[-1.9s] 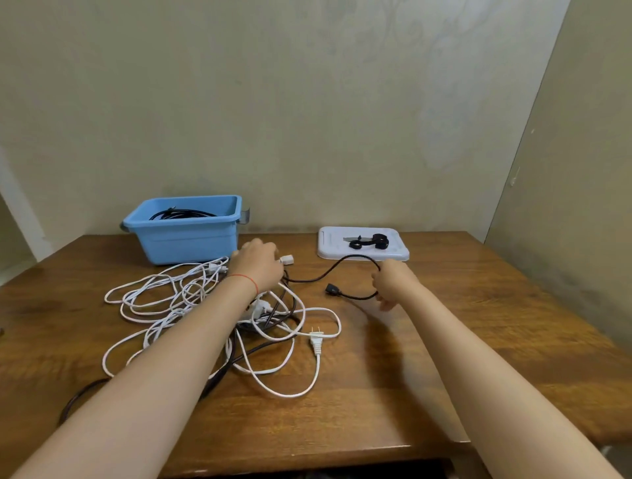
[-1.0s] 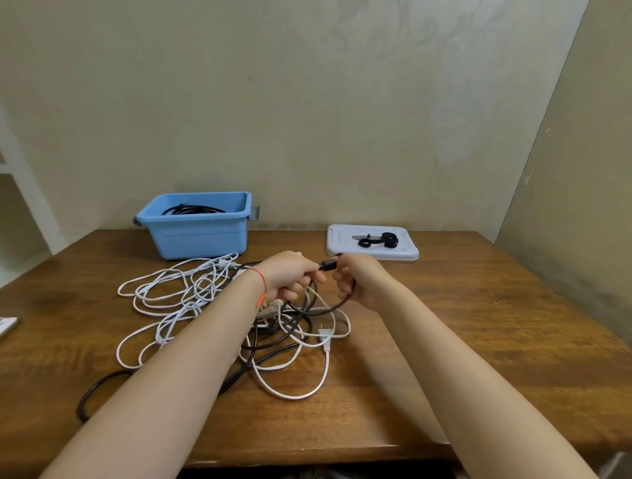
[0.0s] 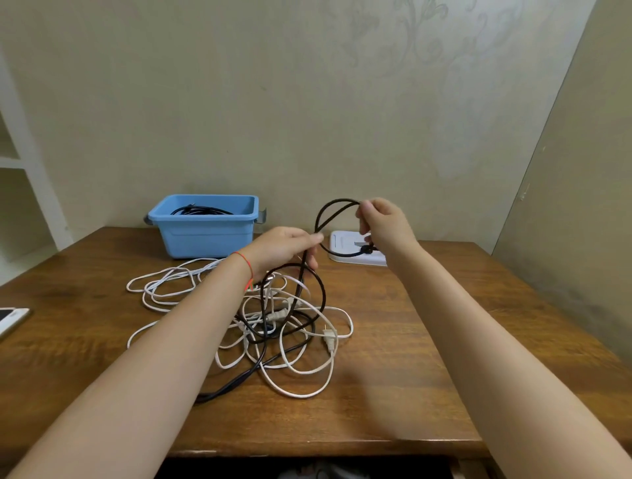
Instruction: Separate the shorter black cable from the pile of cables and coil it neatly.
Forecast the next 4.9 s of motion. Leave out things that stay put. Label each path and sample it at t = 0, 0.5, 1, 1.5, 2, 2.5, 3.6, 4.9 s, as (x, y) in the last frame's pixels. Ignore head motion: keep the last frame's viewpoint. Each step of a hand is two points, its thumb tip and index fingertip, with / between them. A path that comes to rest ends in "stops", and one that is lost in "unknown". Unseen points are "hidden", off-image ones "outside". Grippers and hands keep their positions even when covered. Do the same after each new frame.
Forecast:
black cable: (304, 265) (323, 275) (320, 251) (303, 250) (314, 267) stops
left hand: (323, 233)/(317, 257) (326, 226)/(325, 229) (331, 258)/(330, 267) (303, 258)/(306, 268) (318, 267)/(329, 263) (325, 250)/(331, 245) (305, 232)/(311, 232) (324, 234)/(332, 255)
right hand: (363, 204)/(354, 216) (328, 220)/(329, 245) (368, 212)/(361, 227) (363, 222)/(354, 226) (363, 226)/(352, 231) (351, 235)/(343, 234) (333, 237)/(327, 256) (333, 243)/(325, 250)

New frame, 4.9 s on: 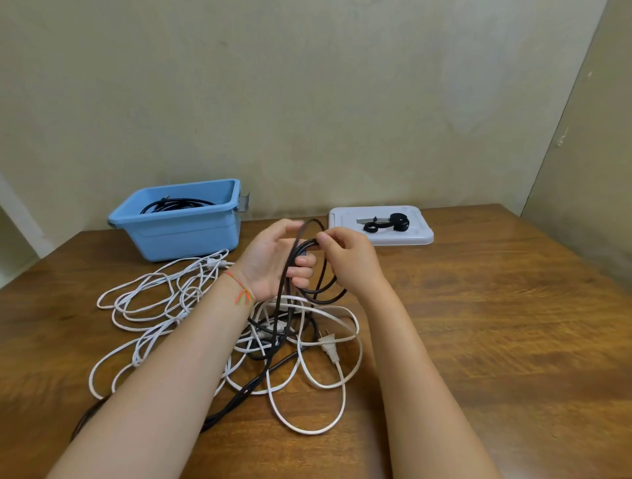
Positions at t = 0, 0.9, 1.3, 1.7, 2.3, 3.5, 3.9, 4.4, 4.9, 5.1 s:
black cable: (299, 259) (294, 283) (310, 251) (338, 227) (344, 243) (339, 249) (328, 255) (325, 254) (314, 251) (293, 267)
white power cord with plug: (308, 344) (308, 344) (308, 344) (320, 307) (313, 303) (317, 303) (307, 308) (312, 330) stops
left hand: (308, 222)/(320, 248) (303, 244)/(316, 262) (293, 224)/(306, 213) (311, 249)/(313, 272) (266, 240)/(266, 241) (301, 221)/(305, 234) (261, 232)/(269, 236) (306, 256)/(319, 251) (309, 246)/(319, 250) (308, 242)/(317, 251)
right hand: (321, 232)/(313, 242) (297, 258)/(299, 273) (354, 212)/(347, 239) (408, 224)/(385, 230) (406, 236)/(384, 237) (390, 232)/(370, 245) (382, 230)/(363, 237) (376, 227)/(355, 235) (357, 229)/(338, 240) (335, 232)/(317, 245)

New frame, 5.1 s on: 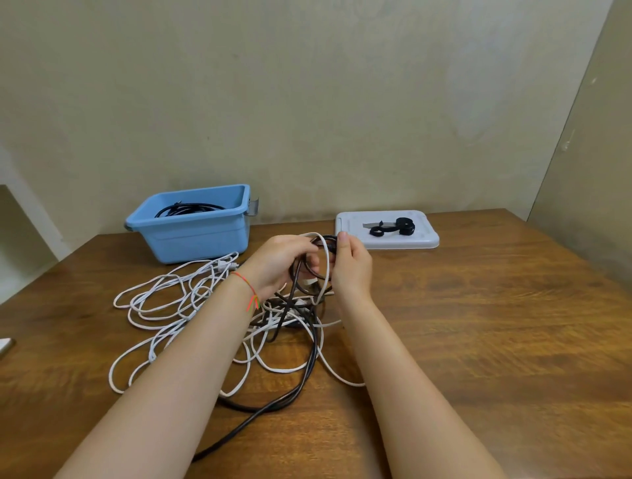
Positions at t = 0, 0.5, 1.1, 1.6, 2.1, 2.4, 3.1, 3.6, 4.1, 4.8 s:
black cable: (301, 269) (294, 286) (300, 289) (314, 277) (303, 262) (299, 268) (310, 238) (295, 228) (246, 254) (293, 291)
white power cord with plug: (319, 322) (319, 322) (319, 322) (319, 322) (319, 322) (319, 322) (319, 322) (302, 322) (337, 317) (348, 314)
left hand: (316, 244)/(324, 253) (298, 246)/(297, 252) (316, 234)/(315, 243) (326, 238)/(325, 249) (285, 227)/(295, 234) (296, 223)/(293, 231) (311, 238)/(319, 250) (299, 190)/(312, 193) (217, 221)/(218, 222) (282, 247)/(273, 259)
right hand: (342, 235)/(324, 247) (320, 248)/(316, 253) (339, 217)/(329, 234) (342, 224)/(341, 251) (325, 236)/(313, 252) (294, 262)/(295, 267) (307, 242)/(290, 246) (265, 274)/(269, 280) (318, 277)/(335, 289) (342, 253)/(342, 266)

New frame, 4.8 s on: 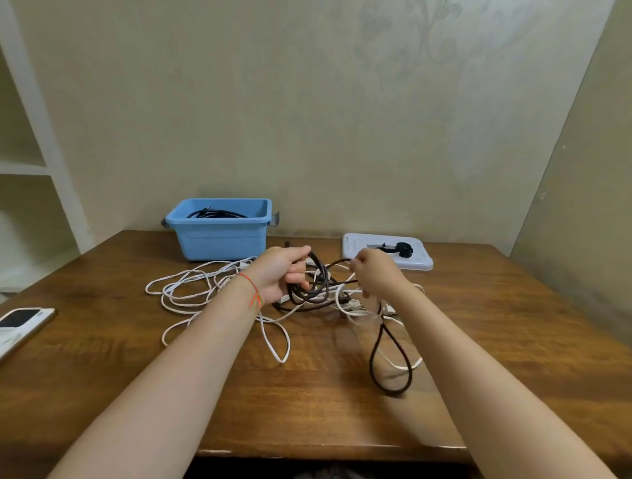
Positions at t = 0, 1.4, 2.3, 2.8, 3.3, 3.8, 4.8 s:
black cable: (316, 286) (310, 287) (334, 286) (333, 279) (342, 268) (351, 220) (337, 256)
white power cord with plug: (360, 308) (377, 290) stops
left hand: (310, 250)/(304, 258) (295, 256)/(282, 270) (325, 274)/(322, 285) (336, 272)/(329, 280) (338, 245)/(331, 256) (328, 209)/(325, 226) (340, 265)/(329, 279)
right hand: (356, 262)/(354, 272) (348, 302)/(346, 294) (394, 279)/(381, 272) (389, 279)/(379, 273) (352, 277)/(355, 275) (344, 268)/(341, 258) (360, 198)/(357, 215)

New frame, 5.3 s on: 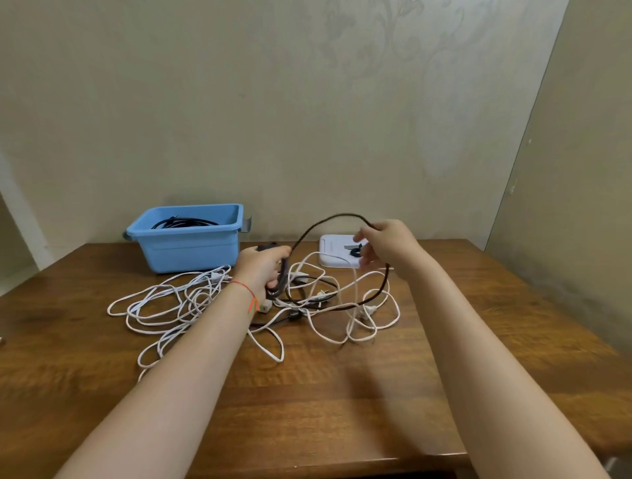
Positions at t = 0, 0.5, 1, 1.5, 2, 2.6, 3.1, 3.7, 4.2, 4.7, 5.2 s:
black cable: (286, 272) (328, 299) (310, 251) (248, 243) (264, 238) (297, 257) (270, 256) (277, 242) (279, 237) (287, 249) (285, 252)
left hand: (295, 251)/(286, 254) (345, 300)/(326, 307) (298, 210)/(299, 227) (222, 207)/(227, 224) (245, 231)/(245, 246) (275, 212)/(256, 235) (245, 214)/(230, 234) (291, 227)/(285, 249) (258, 212)/(263, 227) (260, 209)/(262, 226) (293, 213)/(299, 236)
right hand: (364, 231)/(356, 240) (376, 230)/(379, 225) (303, 282)/(313, 269) (314, 286)/(318, 294) (308, 209)/(307, 225) (309, 216)/(292, 230) (272, 257)/(291, 279) (297, 245)/(295, 252) (275, 250)/(288, 263) (324, 241)/(340, 253) (297, 236)/(285, 242)

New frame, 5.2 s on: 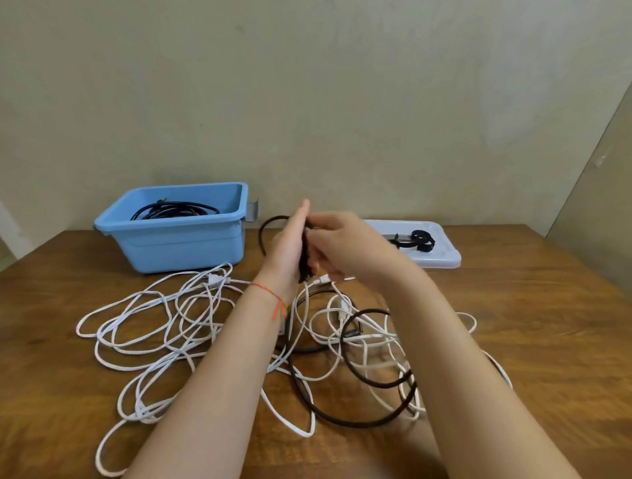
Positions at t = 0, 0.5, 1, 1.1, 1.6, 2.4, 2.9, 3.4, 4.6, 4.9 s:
black cable: (305, 259) (293, 244) (321, 258) (322, 254) (319, 267) (324, 272) (303, 242) (261, 238) (267, 248) (277, 251)
left hand: (316, 201)/(323, 233) (258, 201)/(257, 215) (301, 209)/(291, 234) (302, 201)/(290, 235) (298, 191)/(317, 245) (322, 215)/(326, 253) (271, 193)/(273, 222) (212, 215)/(222, 229) (235, 212)/(236, 229) (265, 208)/(258, 227)
right hand: (322, 236)/(305, 245) (323, 242)/(349, 267) (319, 228)/(327, 245) (325, 217)/(329, 234) (313, 246)/(303, 225) (319, 244)/(302, 235) (317, 208)/(317, 195) (348, 246)/(354, 260) (299, 266)/(307, 290) (283, 261)/(291, 283)

